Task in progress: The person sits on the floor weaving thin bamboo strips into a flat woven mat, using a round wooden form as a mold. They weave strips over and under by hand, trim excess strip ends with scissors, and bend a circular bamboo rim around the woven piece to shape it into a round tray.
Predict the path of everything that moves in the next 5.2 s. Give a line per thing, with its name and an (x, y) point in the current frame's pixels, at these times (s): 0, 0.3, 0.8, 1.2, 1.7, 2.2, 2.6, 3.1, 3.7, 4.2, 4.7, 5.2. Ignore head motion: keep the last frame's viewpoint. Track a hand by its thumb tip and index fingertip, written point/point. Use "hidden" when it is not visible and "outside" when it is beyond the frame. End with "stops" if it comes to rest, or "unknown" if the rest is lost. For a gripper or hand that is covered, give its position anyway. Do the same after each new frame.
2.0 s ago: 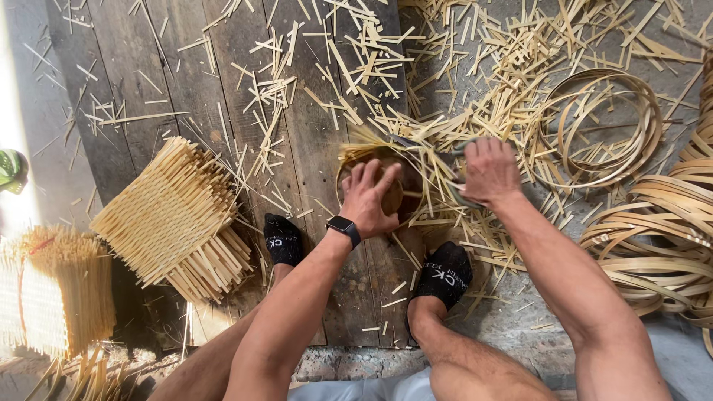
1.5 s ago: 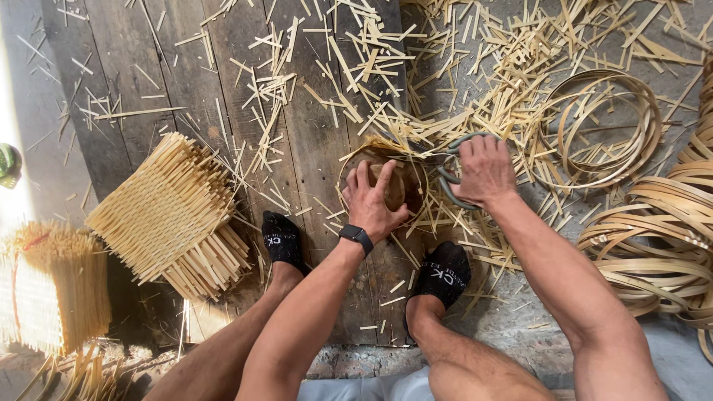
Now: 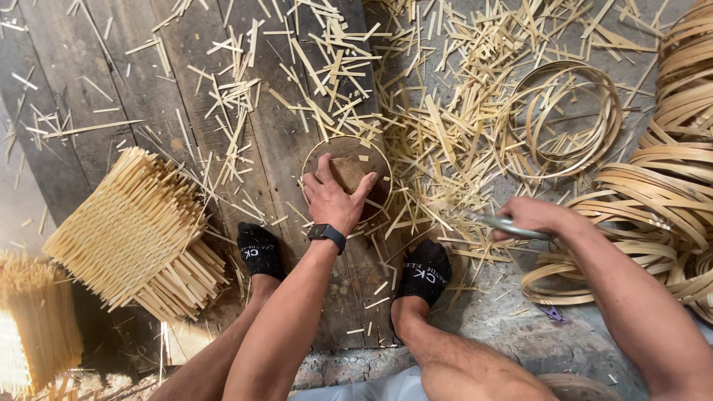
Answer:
large metal scissors: (494, 224) (494, 145) (462, 119) stops
round wooden mold: (348, 182) (349, 178) (355, 187) (375, 198) (371, 198) (370, 196) (373, 205) (374, 207) (392, 211) (385, 211) (441, 193) (378, 183)
round woven bamboo tray: (346, 185) (349, 179) (357, 184) (375, 196) (372, 196) (372, 197) (374, 204) (375, 205) (381, 203) (353, 202) (346, 211) hidden
left hand: (373, 177)/(327, 155) (371, 185)/(328, 154) (352, 143)/(338, 136) (385, 155)/(375, 147) (336, 176)/(331, 172) (331, 193)/(329, 193) (355, 224)/(355, 220) (357, 231)/(352, 218) (363, 239)/(351, 212) (329, 178)/(340, 177) (308, 202)/(311, 214) (350, 172)/(348, 166)
right hand: (481, 239)/(494, 237) (501, 170)/(529, 159) (440, 156)/(461, 133) (395, 170)/(401, 172) (403, 191)/(405, 190) (406, 203)/(401, 203) (404, 214)/(403, 221) (398, 222)/(395, 221) (388, 222)/(401, 191) (388, 234)/(395, 194) (461, 213)/(449, 177) (410, 179)/(382, 173)

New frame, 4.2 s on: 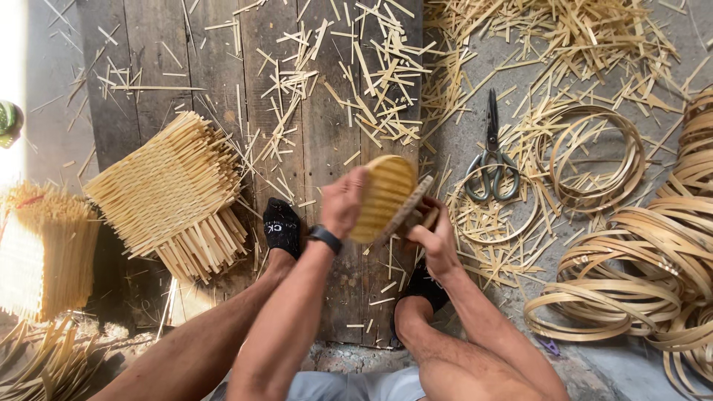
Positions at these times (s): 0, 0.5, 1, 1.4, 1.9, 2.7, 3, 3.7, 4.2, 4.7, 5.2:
round wooden mold: (408, 212) (464, 203) (405, 187) (370, 180) (373, 176) hidden hidden hidden hidden hidden hidden
round woven bamboo tray: (380, 198) (367, 210) hidden hidden hidden hidden hidden hidden hidden hidden hidden
woven bamboo mat: hidden hidden hidden hidden (156, 172) (375, 182) (374, 182) (361, 220) (373, 178) (372, 181) (375, 184)
woven bamboo mat: (163, 184) (163, 184) (163, 184) (163, 184) (158, 165) (377, 177) (376, 179) (353, 174) (113, 123) (157, 198) (157, 198)
left hand: (363, 171)/(371, 174) (333, 195)/(333, 207) (379, 172)/(377, 168) (219, 173)/(230, 148) (151, 152)/(154, 155) (384, 206)/(374, 186) (353, 193)/(338, 162) (272, 187)/(270, 185) (87, 211)/(95, 206) (338, 191)/(324, 165) (352, 200)/(336, 160)
right hand: (409, 231)/(419, 199) (481, 223)/(474, 190) (439, 184)/(412, 176) (391, 176)/(389, 173) (405, 179)/(403, 180) (419, 185)/(420, 178) (416, 186)/(417, 177) (452, 167)/(425, 171) (432, 193)/(439, 188) (412, 188)/(417, 179) (410, 190)/(414, 180)

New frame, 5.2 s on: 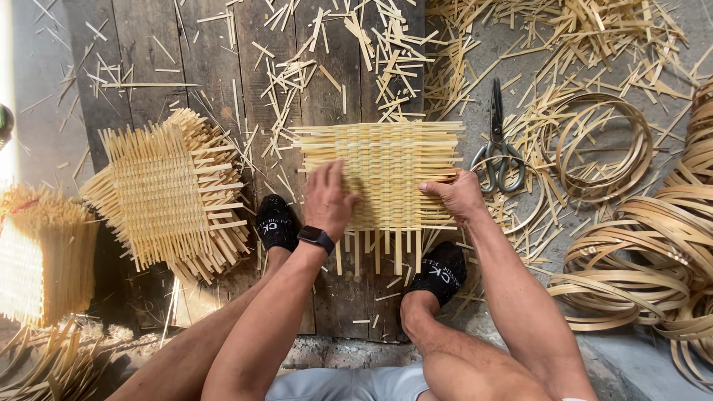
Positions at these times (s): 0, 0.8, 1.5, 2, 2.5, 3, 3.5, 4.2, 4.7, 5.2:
thin bamboo rim hoop: (504, 193) (500, 200) (536, 187) (467, 297) (421, 298) (394, 216) (384, 215) (379, 179) (373, 179) (373, 177)
left hand: (356, 195)/(340, 155) (366, 226)/(389, 194) (433, 187)/(440, 175) (424, 221)/(442, 246) (365, 197)/(367, 253) (330, 174)/(338, 200) (317, 165)/(319, 192) (336, 172)/(333, 161) (336, 172)/(329, 164) (337, 164)/(331, 162)
right hand: (417, 183)/(421, 174) (477, 188)/(486, 188) (520, 268)/(517, 263) (458, 274)/(457, 254) (371, 252)/(389, 248) (468, 182)/(452, 209) (450, 178)/(437, 204) (418, 172)/(420, 163) (415, 174)/(416, 165) (412, 166)/(417, 158)

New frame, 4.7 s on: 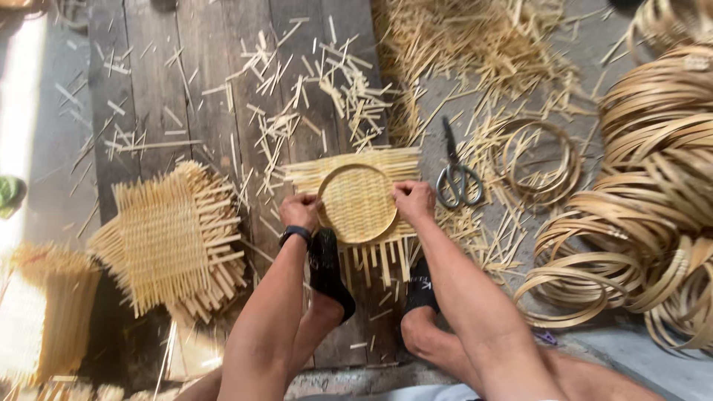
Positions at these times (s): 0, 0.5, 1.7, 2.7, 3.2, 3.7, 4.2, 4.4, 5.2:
large metal scissors: (453, 165) (453, 165) (453, 165) (453, 165) (453, 165) (453, 165) (453, 165) (456, 158) (444, 229)
round wooden mold: hidden hidden hidden hidden hidden hidden (366, 169) (360, 198) (362, 195)
woven bamboo mat: (356, 200) (356, 200) (357, 185) (357, 187) (354, 189) (358, 202) (368, 181) (366, 196) (365, 191)
left hand: (323, 196)/(317, 190) (324, 189)/(318, 189) (354, 159)/(354, 152) (353, 153)/(351, 158) (351, 151)/(354, 159) (368, 174)/(352, 165) (367, 204)/(368, 196) (366, 247)/(369, 232) (391, 218)/(361, 171)
right hand: (391, 190)/(391, 183) (387, 183)/(391, 176) (337, 240)/(330, 196) (354, 148)/(356, 152) (364, 148)/(366, 169) (441, 195)/(446, 192) (471, 200)/(470, 200) (450, 185)/(467, 170) (435, 239)/(452, 230)

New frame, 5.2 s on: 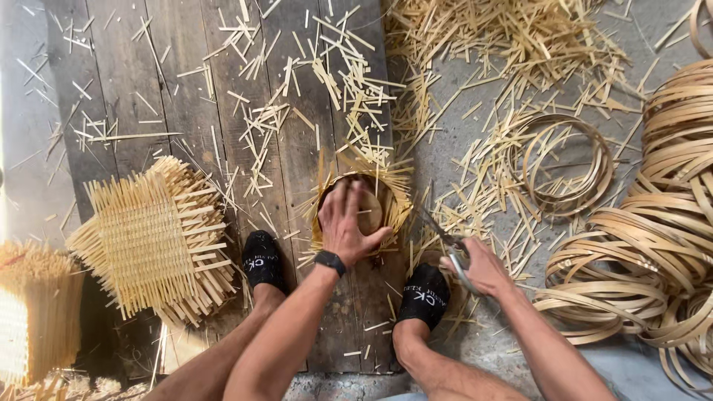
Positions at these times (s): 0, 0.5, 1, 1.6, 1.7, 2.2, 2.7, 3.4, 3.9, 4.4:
large metal scissors: (448, 241) (432, 213) (419, 195) (416, 191) (407, 190) (404, 192) (405, 192) (410, 193) (413, 194) (404, 192)
left hand: (388, 232)/(356, 183) (389, 224)/(360, 185) (383, 232)/(367, 186) (384, 230)/(363, 187) (384, 233)/(369, 189) (371, 248)/(376, 203) (374, 239)/(368, 194) (360, 252)/(376, 209) (375, 237)/(359, 192) (362, 250)/(376, 204)
right hand: (436, 258)/(456, 246) (428, 216)/(453, 214) (429, 203)/(450, 195) (424, 202)/(445, 191) (425, 201)/(442, 192) (420, 194)/(435, 189) (426, 199)/(434, 188) (421, 189)/(434, 190) (422, 197)/(438, 189) (417, 191)/(434, 186)

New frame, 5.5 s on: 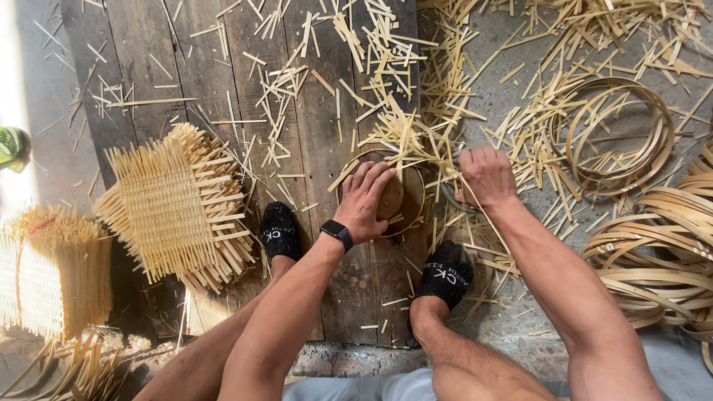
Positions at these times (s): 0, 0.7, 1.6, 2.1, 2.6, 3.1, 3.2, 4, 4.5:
large metal scissors: (435, 167) (441, 168) (522, 159) stops
round wooden mold: (382, 193) (382, 197) (387, 204) (396, 212) (392, 212) (389, 203) (390, 207) (416, 214) (410, 213)
woven bamboo mat: (381, 192) (382, 197) (388, 202) (396, 211) (395, 210) (392, 207) (393, 210) (408, 204) (383, 198)
thin bamboo rim hoop: hidden hidden (388, 202) (396, 211) (395, 210) (392, 207) (393, 210) (408, 204) (383, 198)
left hand: (384, 222)/(395, 170) (390, 224)/(403, 174) (386, 161)/(379, 153) (404, 166)/(399, 160) (364, 196)/(360, 191) (370, 219)/(377, 216) (378, 228)/(382, 224) (396, 237)/(381, 206) (363, 177)/(368, 175)
right hand: (460, 159)/(467, 156) (475, 165)/(484, 173) (426, 185)/(428, 177) (422, 180)/(427, 180) (426, 210)/(427, 210) (426, 220)/(423, 218) (425, 224)/(425, 220) (408, 226)/(415, 199) (414, 235)/(419, 198)

